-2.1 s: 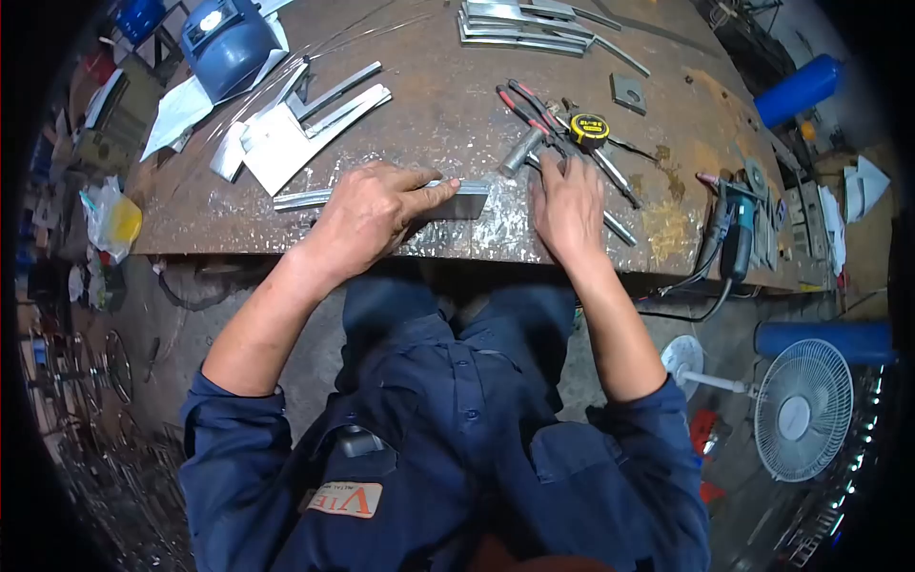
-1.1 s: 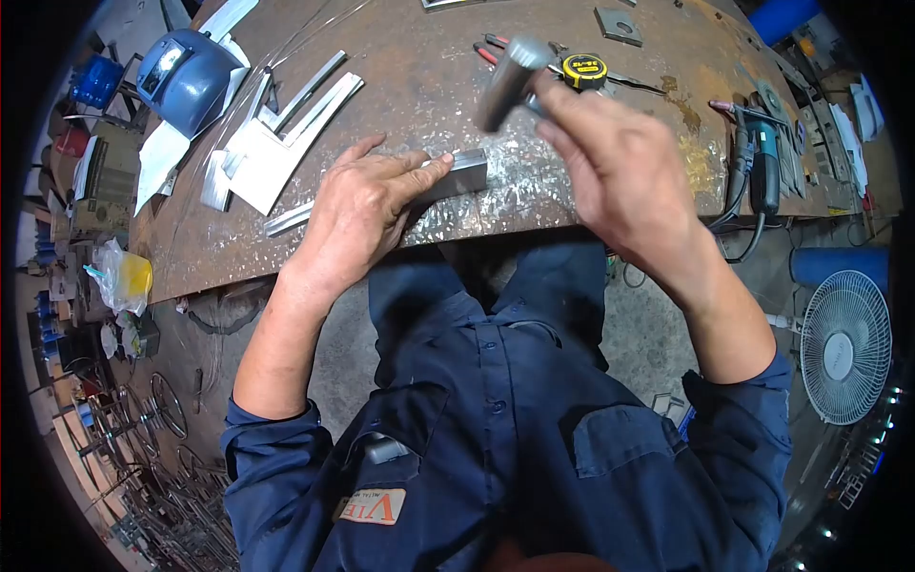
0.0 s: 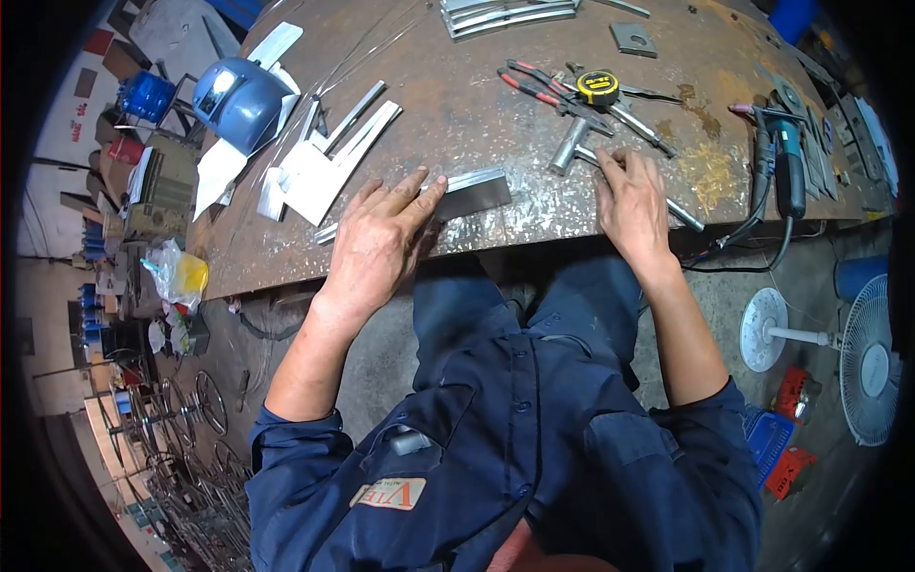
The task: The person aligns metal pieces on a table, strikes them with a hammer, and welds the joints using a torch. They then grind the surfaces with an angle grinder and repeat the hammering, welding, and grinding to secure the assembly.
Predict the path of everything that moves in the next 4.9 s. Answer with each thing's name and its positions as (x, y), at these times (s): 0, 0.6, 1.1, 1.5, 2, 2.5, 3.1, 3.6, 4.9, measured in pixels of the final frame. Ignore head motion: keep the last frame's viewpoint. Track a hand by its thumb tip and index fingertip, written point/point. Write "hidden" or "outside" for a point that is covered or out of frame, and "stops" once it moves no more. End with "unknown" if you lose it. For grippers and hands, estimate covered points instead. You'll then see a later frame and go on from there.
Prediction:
stack of cleaver-shaped steel plates: (460, 192) (446, 197) (453, 193) (455, 194) (445, 210) (411, 254) (421, 215) (426, 214) (426, 199)
steel hammer: (583, 153) (584, 154) (584, 154) (584, 154) (584, 154) (584, 154) (578, 147) (458, 186) (402, 231)
left hand: (423, 220)/(444, 179) (387, 231)/(388, 182) (411, 220)/(397, 187) (408, 214)/(397, 192) (421, 251)/(404, 219) (441, 274)/(427, 291) (442, 248)/(424, 263) (441, 251)/(424, 258) (449, 257)/(429, 259)
right hand: (604, 183)/(601, 150) (603, 186)/(604, 152) (500, 214)/(504, 173) (508, 221)/(508, 181) (495, 209)/(482, 167) (442, 251)/(402, 245) (583, 159)/(586, 114) (467, 212)/(436, 188) (450, 232)/(401, 217)

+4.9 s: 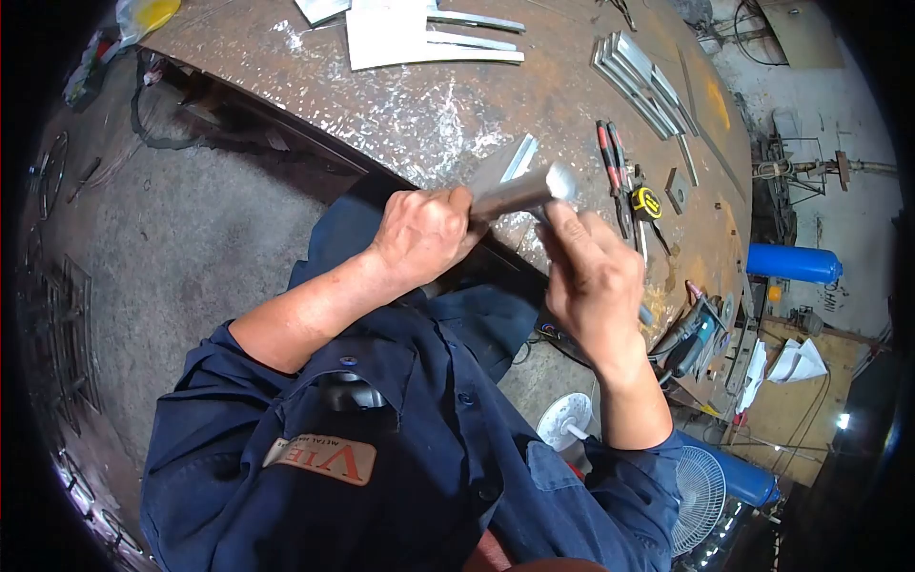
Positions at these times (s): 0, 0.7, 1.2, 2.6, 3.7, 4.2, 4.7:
stack of cleaver-shaped steel plates: (506, 164) (505, 174) (502, 173) (486, 174) (500, 180) (503, 169) (495, 182)
steel hammer: (532, 197) (602, 225) (602, 225) (571, 198) (636, 119) (536, 180) (617, 184)
left hand: (470, 224)/(458, 212) (469, 222)/(458, 210) (471, 219)/(458, 208) (476, 205)/(461, 202) (475, 220)/(458, 208) stops
right hand: (563, 237)/(563, 195) (521, 237)/(500, 196) (527, 228)/(509, 190) (573, 218)/(586, 200) (620, 162)/(632, 126) (561, 223)/(559, 185) (589, 215)/(617, 183)

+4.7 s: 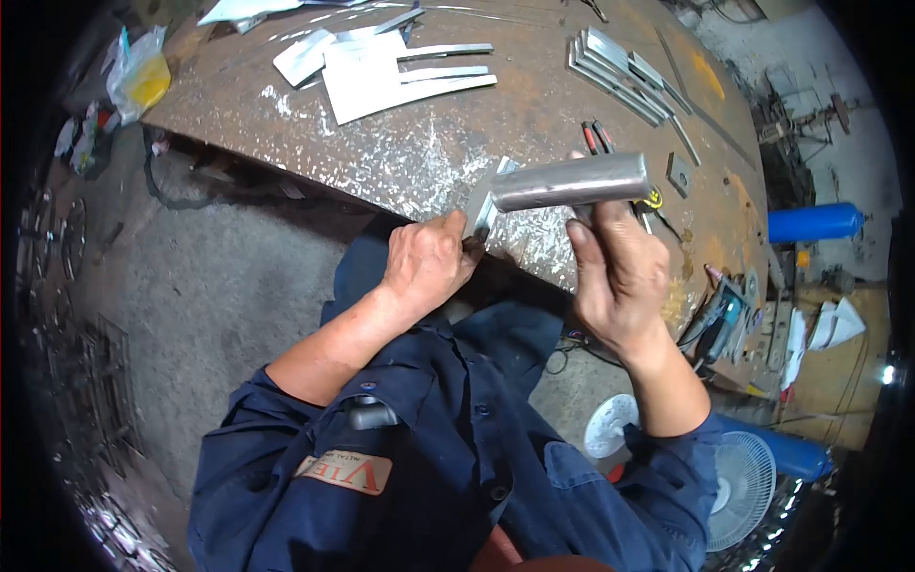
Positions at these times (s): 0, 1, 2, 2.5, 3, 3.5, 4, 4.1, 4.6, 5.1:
stack of cleaver-shaped steel plates: (485, 204) (443, 232) (478, 250) (517, 256) (513, 266) (523, 256) (488, 202) (485, 200) (508, 205) (508, 209)
left hand: (470, 246)/(457, 231) (438, 234)/(448, 227) (429, 218)/(457, 233) (487, 271)/(475, 287) (404, 226)/(439, 206) (403, 238)/(431, 222) (394, 227)/(375, 212) (395, 227)/(375, 211) (411, 224)/(400, 203) (447, 197)/(466, 180)
right hand: (556, 224)/(571, 189) (520, 287)/(508, 277) (543, 349)/(561, 322) (577, 342)/(591, 318) (583, 336)/(596, 310) (586, 305)/(616, 286) (592, 180)/(627, 162) (594, 174)/(627, 157) (609, 203)/(634, 183) (667, 293)/(682, 291)

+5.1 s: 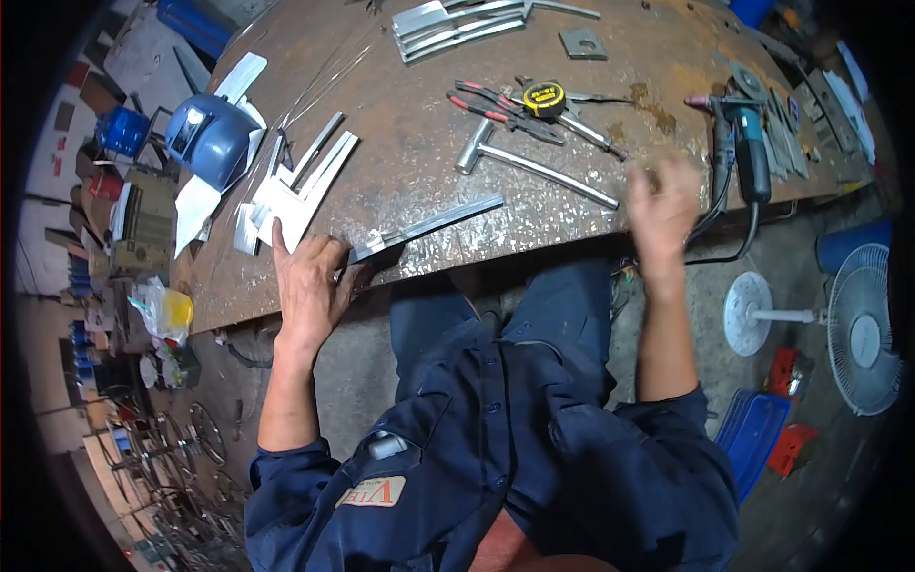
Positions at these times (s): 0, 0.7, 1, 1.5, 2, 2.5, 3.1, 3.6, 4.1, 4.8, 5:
welding torch with pink nozzle: (722, 139) (687, 196) (593, 229) (576, 229) (575, 228) (573, 230) (574, 231) (579, 231) (573, 232) (685, 162) (713, 133)
left hand: (352, 266)/(347, 248) (349, 278)/(351, 257) (347, 276)/(347, 255) (347, 278)/(348, 256) (348, 276)/(348, 255) (349, 273)/(349, 256) (348, 274)/(350, 253) (346, 275)/(348, 254) (346, 276)/(348, 255) (352, 262)/(343, 243) (350, 248)/(338, 230)
right hand: (637, 169)/(655, 154) (678, 245)/(711, 182) (577, 284)/(600, 222) (564, 282)/(586, 221) (564, 283)/(586, 222) (562, 286)/(578, 228) (560, 286)/(578, 226) (562, 286)/(585, 226) (559, 288)/(578, 227) (673, 203)/(700, 163) (697, 155)/(721, 130)

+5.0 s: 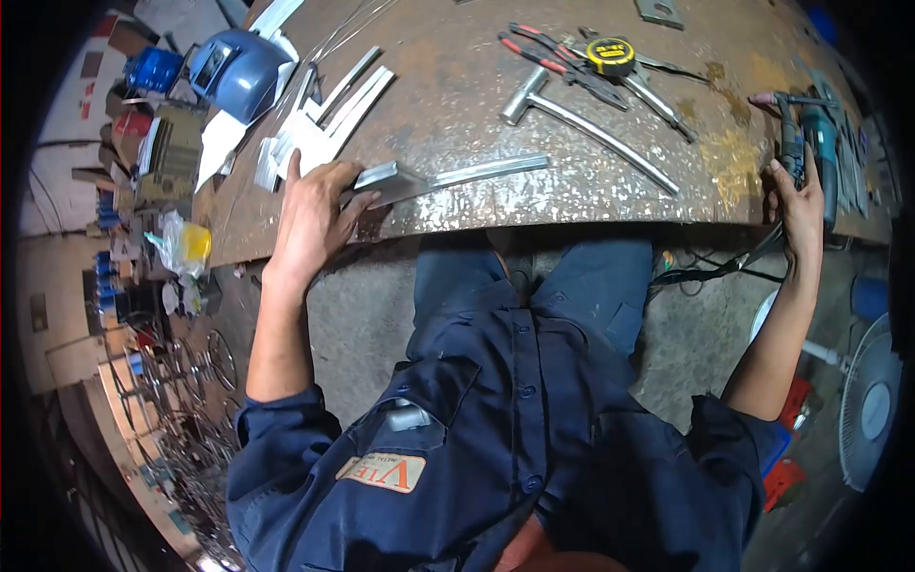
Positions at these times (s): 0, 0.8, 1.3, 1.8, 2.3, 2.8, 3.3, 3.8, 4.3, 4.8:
stack of cleaver-shaped steel plates: (422, 182) (415, 195) (418, 188) (412, 191) (412, 191) (415, 191) (419, 189) (423, 189) (415, 206) (416, 219)
left hand: (369, 195)/(357, 173) (368, 229)/(367, 201) (372, 218)/(366, 194) (373, 218)/(366, 197) (371, 220)/(364, 194) (373, 224)/(367, 200) (370, 223)/(367, 198) (371, 224)/(367, 197) (378, 253)/(387, 210) (389, 261)/(393, 215)
right hand: (771, 159)/(798, 139) (666, 144)/(680, 110) (595, 162)/(599, 128) (593, 161)/(597, 132) (593, 159)/(597, 132) (593, 162)/(598, 133) (596, 163)/(600, 134) (596, 164)/(603, 135) (597, 156)/(605, 127) (577, 130)/(575, 107)

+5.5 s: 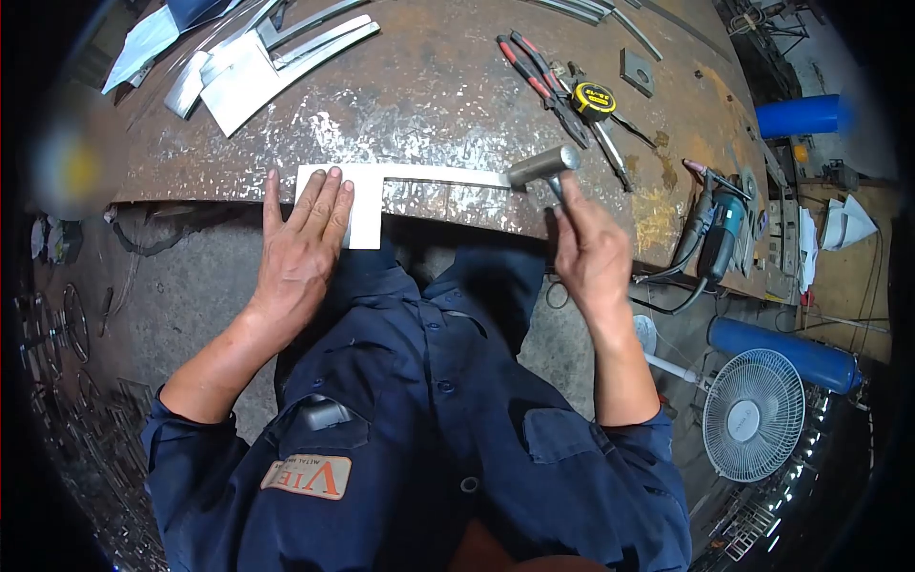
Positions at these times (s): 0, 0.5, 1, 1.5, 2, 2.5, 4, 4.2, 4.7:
stack of cleaver-shaped steel plates: (366, 193) (366, 194) (385, 164) (374, 148) (374, 148) (373, 145) (365, 143) (371, 146) (388, 163)
steel hammer: (549, 173) (559, 171) (562, 154) stops
welding torch with pink nozzle: (703, 209) (703, 209) (703, 209) (703, 209) (702, 213) (571, 208) (442, 177) (491, 178) (707, 218)
left hand: (320, 234)/(341, 183) (316, 237)/(340, 181) (315, 181)/(333, 150) (330, 148)/(327, 116) (326, 147)/(324, 104) (325, 147)/(326, 118) (324, 147)/(324, 114) (321, 148)/(324, 115) (330, 177)/(333, 149)
right hand: (566, 214)/(564, 177) (571, 205)/(574, 168) (566, 187)/(581, 164) (617, 200)/(637, 182) (680, 239)/(702, 238) (565, 295)/(598, 189) (477, 253)/(463, 172) (498, 241)/(537, 161) (686, 236)/(723, 219)

